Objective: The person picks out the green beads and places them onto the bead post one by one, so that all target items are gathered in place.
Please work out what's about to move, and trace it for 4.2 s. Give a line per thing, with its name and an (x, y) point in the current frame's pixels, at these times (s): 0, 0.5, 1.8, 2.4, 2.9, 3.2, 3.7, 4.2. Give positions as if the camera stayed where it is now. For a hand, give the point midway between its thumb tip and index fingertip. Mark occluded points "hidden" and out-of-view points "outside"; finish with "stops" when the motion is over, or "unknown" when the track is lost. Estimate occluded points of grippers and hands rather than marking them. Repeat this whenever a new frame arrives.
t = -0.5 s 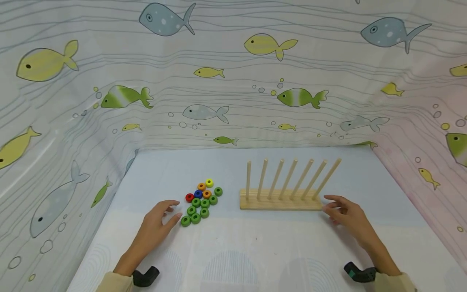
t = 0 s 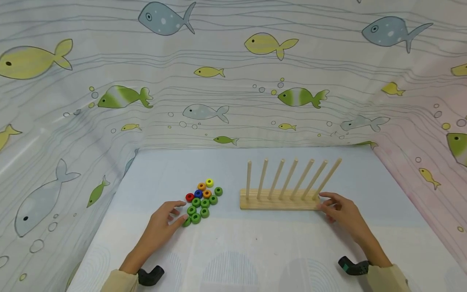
green ring bead: (186, 221) (186, 221) (187, 220) (187, 221) (190, 213) (195, 209) (203, 202) (211, 193)
left hand: (181, 211) (187, 214) (184, 221) (184, 222) (186, 215) (191, 211) (200, 204) (208, 195)

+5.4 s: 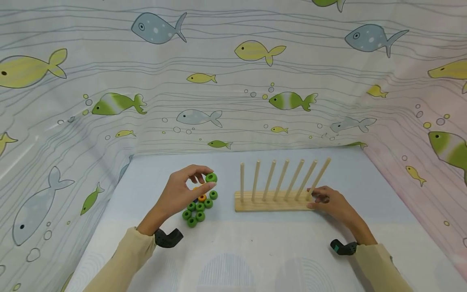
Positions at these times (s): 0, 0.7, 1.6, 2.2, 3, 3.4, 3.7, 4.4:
green ring bead: (212, 178) (229, 165) (262, 154) (278, 153) (302, 155) (311, 154) (319, 154) (329, 151)
left hand: (208, 180) (225, 168) (260, 156) (277, 155) (301, 158) (311, 157) (319, 157) (329, 153)

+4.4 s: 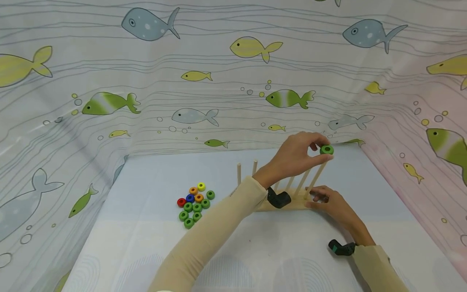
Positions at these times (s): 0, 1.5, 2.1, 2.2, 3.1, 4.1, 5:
green ring bead: (327, 150) (311, 189) (305, 196) stops
left hand: (328, 153) (327, 163) (320, 159) (316, 158) (280, 150) (229, 164) (212, 180)

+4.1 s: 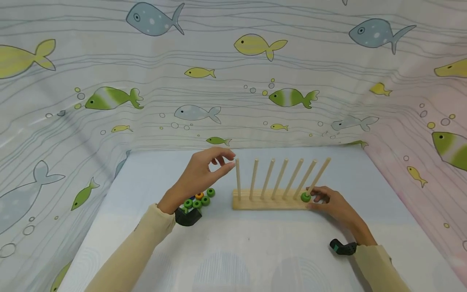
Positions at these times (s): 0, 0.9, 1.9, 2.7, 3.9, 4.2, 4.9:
left hand: (230, 162) (212, 178) (193, 193) (184, 205) (178, 214) stops

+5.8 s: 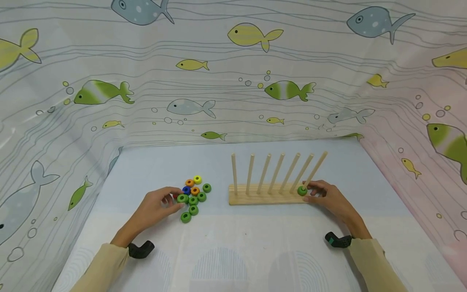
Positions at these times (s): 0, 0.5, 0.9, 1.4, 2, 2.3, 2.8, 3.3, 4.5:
green ring bead: (182, 199) (187, 192) (190, 187) (194, 183) (200, 177) (204, 175) (208, 170) (211, 163) (222, 149)
left hand: (178, 201) (183, 194) (187, 189) (192, 186) (198, 181) (201, 177) (205, 173) (209, 166) (219, 152)

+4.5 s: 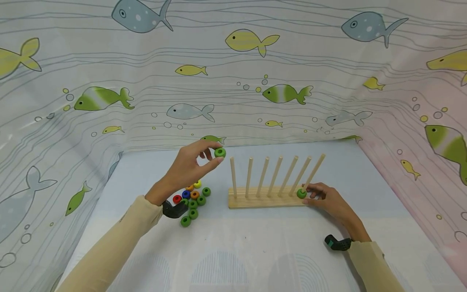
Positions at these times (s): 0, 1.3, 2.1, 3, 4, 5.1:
green ring bead: (220, 152) (244, 147) (269, 148) (294, 150) (322, 155) (327, 154)
left hand: (218, 156) (241, 149) (267, 151) (293, 153) (322, 157) (326, 156)

